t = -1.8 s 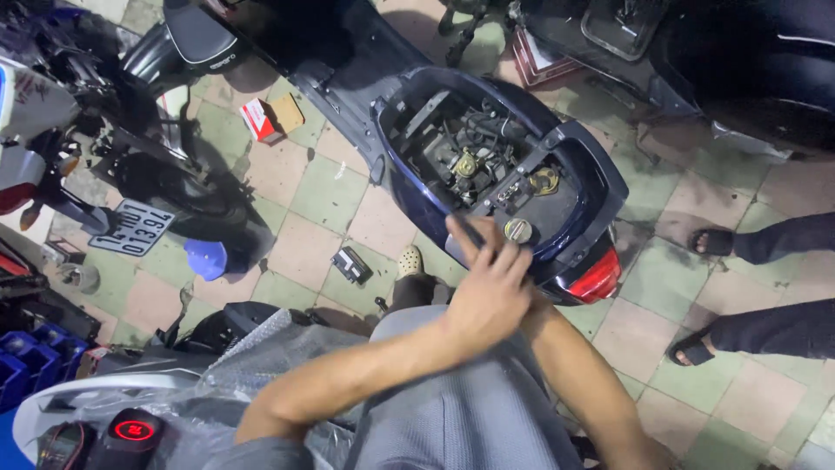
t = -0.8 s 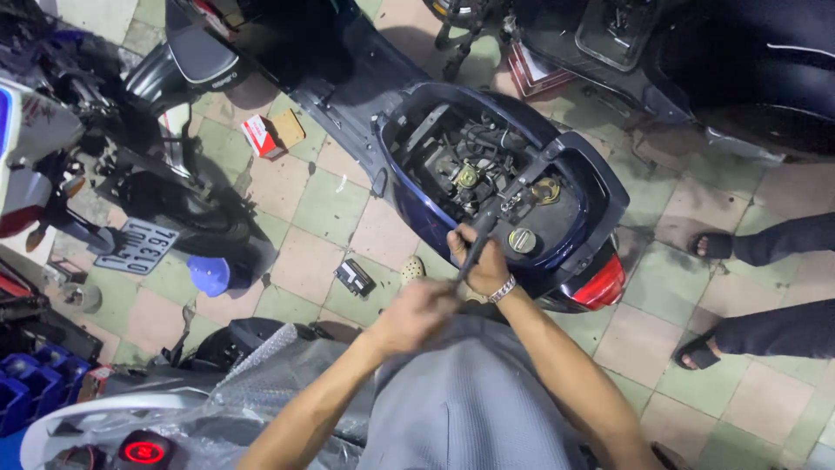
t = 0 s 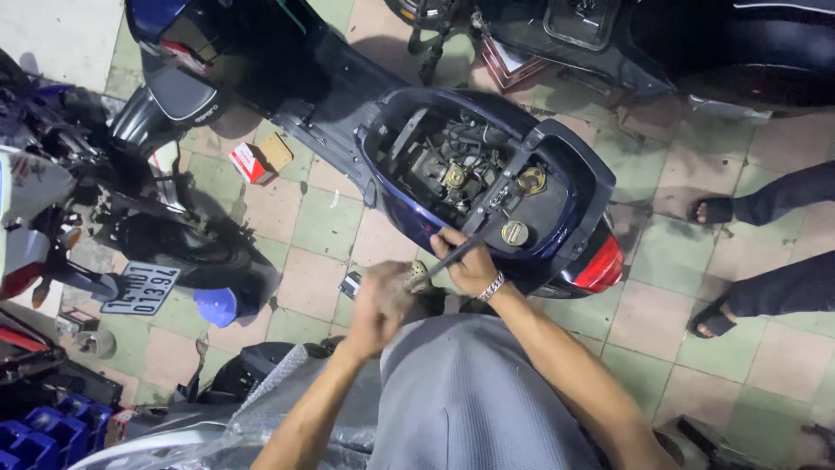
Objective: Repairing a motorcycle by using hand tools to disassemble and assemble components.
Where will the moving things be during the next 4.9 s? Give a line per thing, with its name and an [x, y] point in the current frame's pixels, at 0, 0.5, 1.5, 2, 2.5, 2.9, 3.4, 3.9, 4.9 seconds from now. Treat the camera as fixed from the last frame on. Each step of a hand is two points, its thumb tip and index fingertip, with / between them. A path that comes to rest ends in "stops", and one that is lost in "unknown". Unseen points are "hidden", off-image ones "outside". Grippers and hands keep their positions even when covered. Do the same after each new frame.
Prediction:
black T-handle socket wrench: [450, 258] [463, 242] [457, 249] [458, 230] [456, 253] [462, 255] [474, 242] [488, 235] [442, 234]
left hand: [404, 302]/[406, 299] [510, 299]/[516, 290] [417, 249]/[417, 246] [498, 296]/[523, 257] [507, 169]/[519, 160] [447, 293]/[439, 282] [514, 160]/[482, 179] [472, 250]/[495, 223] [435, 282]/[413, 276]
right hand: [430, 239]/[432, 242] [446, 228]/[454, 221] [444, 244]/[435, 228] [437, 231]/[443, 243] [424, 231]/[433, 247] [432, 250]/[441, 240] [448, 228]/[450, 237] [474, 240]/[487, 223] [444, 263]/[442, 202]

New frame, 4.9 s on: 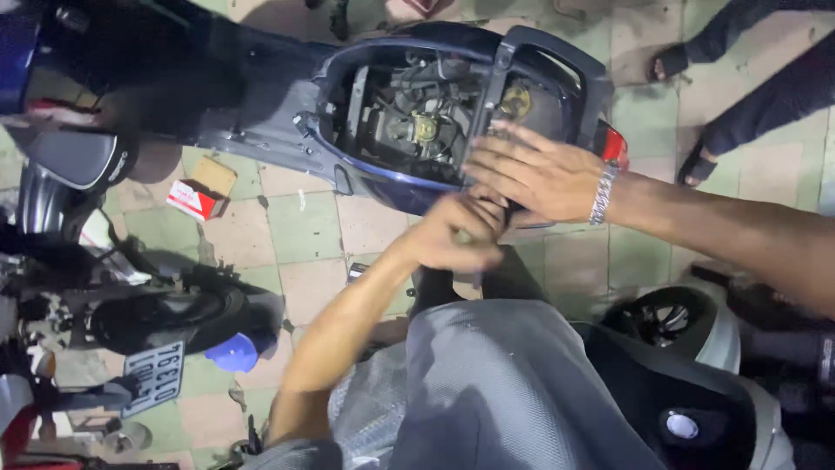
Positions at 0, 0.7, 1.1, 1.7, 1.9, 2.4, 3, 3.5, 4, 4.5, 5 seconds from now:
black T-handle socket wrench: [493, 205] [477, 194] [483, 243] [522, 192] [521, 155] outside [582, 8] [585, 10] outside outside outside
left hand: [509, 260]/[477, 262] [494, 166]/[451, 176] [537, 203]/[532, 168] [563, 171]/[553, 185] [588, 35]/[583, 64] outside outside [557, 35]/outside outside outside outside/[558, 0]
right hand: [498, 233]/[469, 168] [514, 200]/[533, 193] [484, 267]/[496, 268] [514, 213]/[502, 199] [525, 148]/[514, 135] [516, 33]/[529, 47] [549, 18]/outside outside outside outside outside

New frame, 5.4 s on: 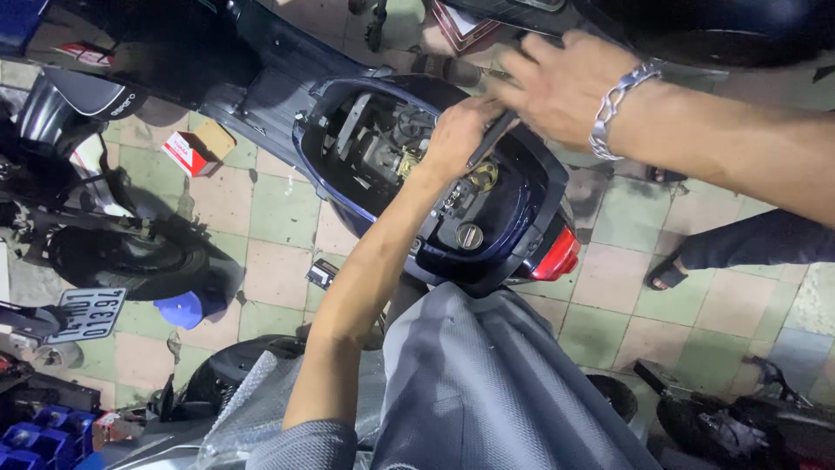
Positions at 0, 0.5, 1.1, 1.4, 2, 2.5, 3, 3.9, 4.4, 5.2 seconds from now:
black T-handle socket wrench: [500, 128] [514, 105] [522, 121] [528, 126] [498, 87] [490, 105] [480, 121] [527, 99] [498, 90] [503, 87]
left hand: [517, 124]/[510, 117] [526, 125]/[516, 113] [517, 119]/[515, 107] [520, 122]/[514, 111] [518, 124]/[514, 113] [511, 122]/[507, 118] [506, 137]/[514, 126] [569, 81]/[539, 45] [472, 84]/[457, 65] [484, 15]/[492, 36]
right hand: [527, 110]/[491, 79] [497, 94]/[568, 109] [535, 92]/[553, 87] [530, 100]/[474, 67] [505, 105]/[557, 107] [542, 119]/[486, 100] [471, 138]/[489, 94] [472, 122]/[484, 85] [505, 108]/[504, 72] [512, 133]/[501, 63]

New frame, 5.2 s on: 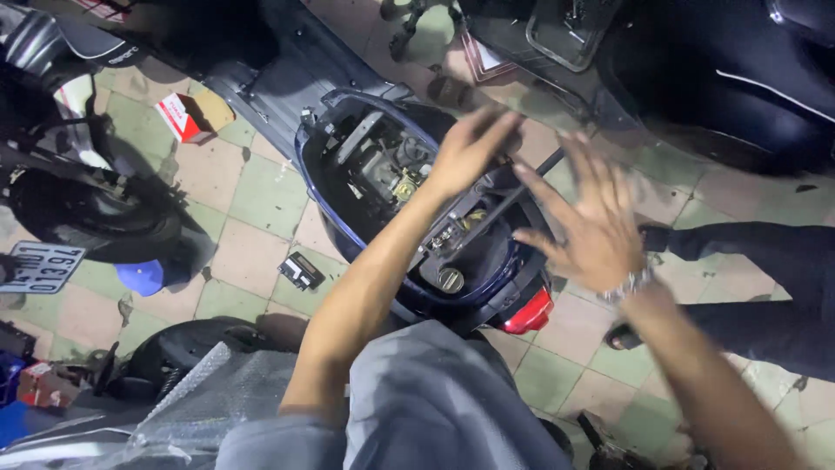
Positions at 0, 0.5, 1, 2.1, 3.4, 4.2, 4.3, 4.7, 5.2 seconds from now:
black T-handle socket wrench: [522, 187] [522, 195] [528, 181] [502, 166] [556, 405] [565, 373] [564, 370] [567, 369] [585, 398]
left hand: [520, 120]/[521, 134] [589, 81]/[572, 80] [549, 154]/[522, 120] [504, 89]/[511, 94] [520, 347]/[526, 354] [534, 322]/[533, 323] [532, 319]/[531, 320] [547, 334]/[550, 342] [577, 372]/[575, 382]
right hand: [521, 237]/[525, 168] [502, 212]/[510, 205] [499, 208]/[553, 175] [494, 193]/[497, 195] [577, 456]/[573, 439] [592, 443]/[586, 425] [592, 434]/[588, 417] [577, 409]/[577, 396] [619, 435]/[646, 405]

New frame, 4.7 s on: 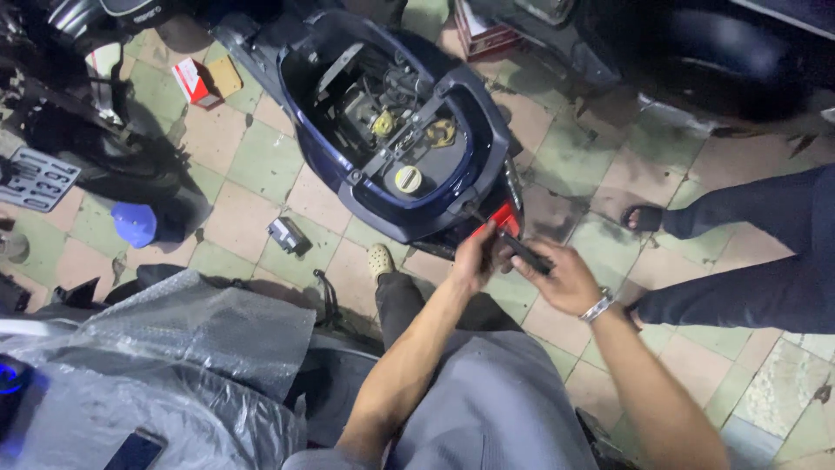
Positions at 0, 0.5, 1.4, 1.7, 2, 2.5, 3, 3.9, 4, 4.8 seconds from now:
black T-handle socket wrench: [511, 243] [520, 247] [516, 257] [523, 259] [502, 243] [524, 260] [525, 257] [527, 266] [512, 250] [511, 250]
left hand: [498, 222]/[503, 234] [520, 241]/[519, 253] [523, 320]/[524, 331] [533, 322]/[516, 333] [528, 328]/[507, 330] [489, 244]/[490, 259] [520, 242]/[524, 250] [518, 238]/[516, 244] [517, 238]/[515, 244] [520, 291]/[542, 261]
right hand: [512, 260]/[515, 255] [540, 250]/[569, 220] [546, 251]/[524, 249] [565, 289]/[580, 232] [546, 301]/[540, 296] [540, 250]/[548, 240] [562, 288]/[537, 242] [558, 276]/[566, 233] [535, 284]/[513, 265] [542, 302]/[550, 300]

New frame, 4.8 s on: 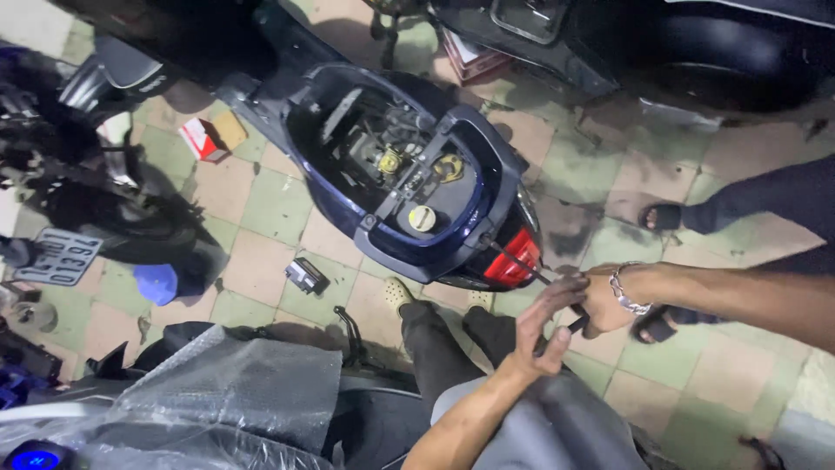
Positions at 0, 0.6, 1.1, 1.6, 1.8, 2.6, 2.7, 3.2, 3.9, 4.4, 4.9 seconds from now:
black T-handle socket wrench: [545, 281] [536, 274] [544, 276] [553, 285] [536, 275] [515, 276] [455, 289] [255, 274] [181, 129] [232, 75] [281, 99]
left hand: [567, 333]/[584, 297] [664, 280]/[621, 302] [565, 335]/[555, 302] [557, 295]/[544, 256] [640, 234]/[626, 194] [401, 306]/[406, 306] [389, 296]/[404, 298] [254, 283]/[272, 285] [180, 147]/[191, 149] [217, 67]/[226, 86] [286, 108]/[282, 100]
right hand: [582, 327]/[590, 324] [566, 306]/[557, 319] [564, 292]/[569, 279] [565, 320]/[573, 316] [539, 325]/[547, 332] [490, 298]/[481, 296] [447, 299]/[437, 307] [259, 302]/[263, 300] [180, 182]/[211, 181] [202, 156]/[213, 158] [177, 165]/[185, 172]

